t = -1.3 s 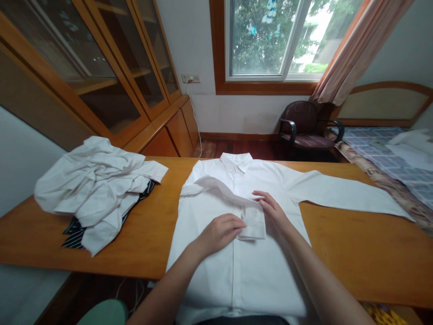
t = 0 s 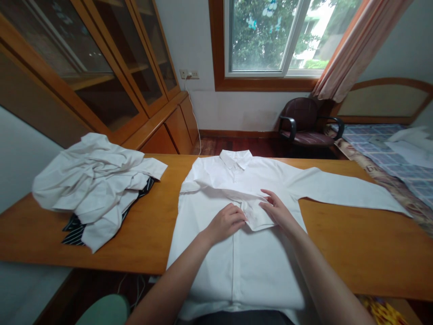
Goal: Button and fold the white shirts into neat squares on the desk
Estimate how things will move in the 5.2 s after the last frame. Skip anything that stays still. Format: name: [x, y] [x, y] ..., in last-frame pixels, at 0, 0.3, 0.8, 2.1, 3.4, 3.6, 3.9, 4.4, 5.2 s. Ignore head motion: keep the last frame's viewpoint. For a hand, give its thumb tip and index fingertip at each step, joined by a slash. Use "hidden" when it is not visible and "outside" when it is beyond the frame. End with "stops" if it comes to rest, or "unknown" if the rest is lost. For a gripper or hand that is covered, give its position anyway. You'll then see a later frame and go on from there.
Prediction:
left hand: [245, 223]/[248, 222] [245, 221]/[247, 221] [241, 220]/[245, 221] [250, 227]/[250, 225] [250, 223]/[253, 214] [249, 222]/[253, 217] [250, 219]/[253, 217] [252, 216]/[253, 216] [254, 222]/[255, 221]
right hand: [260, 203]/[260, 192] [262, 211]/[263, 195] [268, 229]/[257, 221] [262, 229]/[256, 229] [266, 222]/[262, 220] [265, 225]/[260, 223] [263, 228]/[265, 224] [262, 225]/[262, 224] [266, 222]/[266, 221]

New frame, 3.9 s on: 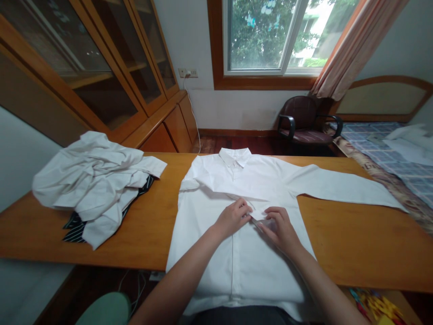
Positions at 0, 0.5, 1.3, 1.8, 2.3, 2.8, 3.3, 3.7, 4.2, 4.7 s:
left hand: [249, 216]/[252, 214] [251, 213]/[252, 213] [253, 219]/[254, 218] [248, 214]/[252, 205] [238, 202]/[243, 200] [236, 201]/[241, 200] [237, 202]/[241, 201] [237, 201]/[240, 200] [232, 204]/[241, 202] [252, 220]/[255, 217]
right hand: [262, 224]/[264, 220] [261, 222]/[261, 221] [265, 219]/[265, 218] [265, 222]/[259, 218] [265, 228]/[259, 229] [268, 228]/[260, 227] [268, 226]/[263, 226] [265, 232]/[263, 232] [263, 226]/[258, 222] [265, 223]/[261, 217]

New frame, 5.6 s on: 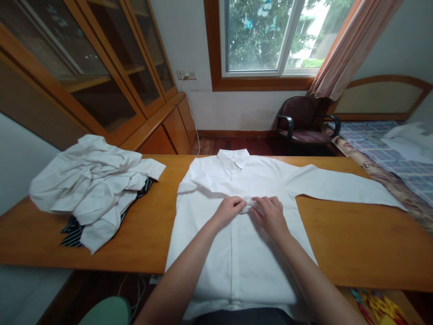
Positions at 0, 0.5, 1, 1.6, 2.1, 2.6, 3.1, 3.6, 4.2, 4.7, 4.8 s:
right hand: [252, 209]/[252, 201] [257, 216]/[251, 213] [257, 214]/[253, 214] [255, 212]/[254, 219] stops

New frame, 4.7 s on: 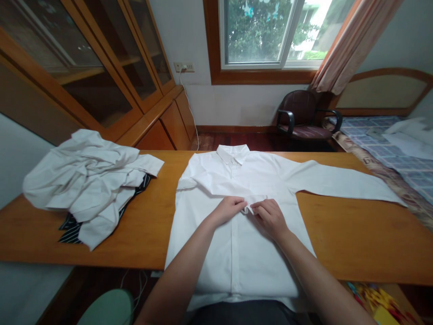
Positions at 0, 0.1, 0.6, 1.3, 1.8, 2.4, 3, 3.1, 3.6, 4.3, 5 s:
left hand: [248, 204]/[241, 212] [247, 204]/[241, 212] [244, 207]/[251, 209] [249, 210]/[250, 211] [248, 210]/[252, 208] stops
right hand: [255, 209]/[254, 215] [255, 209]/[254, 215] [255, 209]/[253, 213] [256, 209]/[254, 210] [254, 209]/[250, 197] [254, 210]/[250, 207] [255, 209]/[250, 207] [255, 209]/[250, 207] [258, 210]/[251, 209] stops

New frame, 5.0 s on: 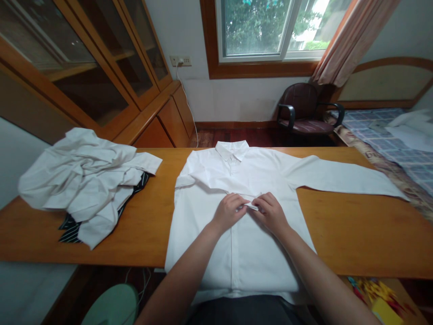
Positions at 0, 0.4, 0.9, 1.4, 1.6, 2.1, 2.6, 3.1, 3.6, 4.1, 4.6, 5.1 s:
left hand: [247, 206]/[250, 204] [248, 208]/[250, 205] [248, 207]/[250, 205] [245, 207]/[248, 206] [245, 205]/[247, 206] [248, 206]/[247, 208] [250, 207]/[249, 208] [248, 205]/[252, 203] [247, 206]/[250, 205] [240, 203]/[247, 196] [202, 187]/[209, 175] [186, 181]/[189, 173]
right hand: [252, 207]/[252, 207] [252, 208]/[251, 207] [253, 207]/[251, 205] [254, 208]/[251, 207] [254, 208]/[250, 207] [253, 207]/[252, 207] [253, 207]/[251, 205] [255, 208]/[252, 206] [254, 209]/[250, 207] [263, 207]/[259, 202] [267, 208]/[265, 205] [278, 188]/[277, 190]

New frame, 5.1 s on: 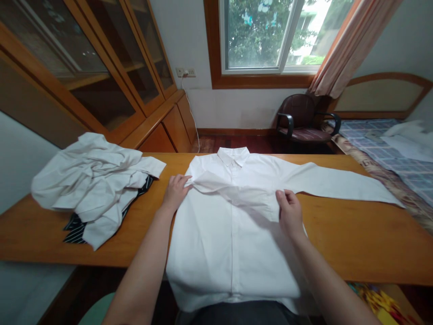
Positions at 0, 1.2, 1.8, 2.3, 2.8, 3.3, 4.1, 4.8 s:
white long-sleeved button-up shirt: [240, 224] [239, 223] [232, 222] stops
left hand: [188, 185]/[191, 178] [179, 187]/[178, 178] [176, 179]/[177, 174] [169, 181]/[172, 176] [200, 191]/[203, 183] [198, 191]/[203, 185] [198, 195]/[203, 188] [197, 195]/[200, 186]
right hand: [278, 193]/[277, 195] [253, 233]/[250, 222] [245, 215]/[240, 209] [244, 213]/[240, 205] [249, 221]/[247, 209] [262, 228]/[262, 223] [270, 251]/[258, 235] [231, 245]/[223, 225]

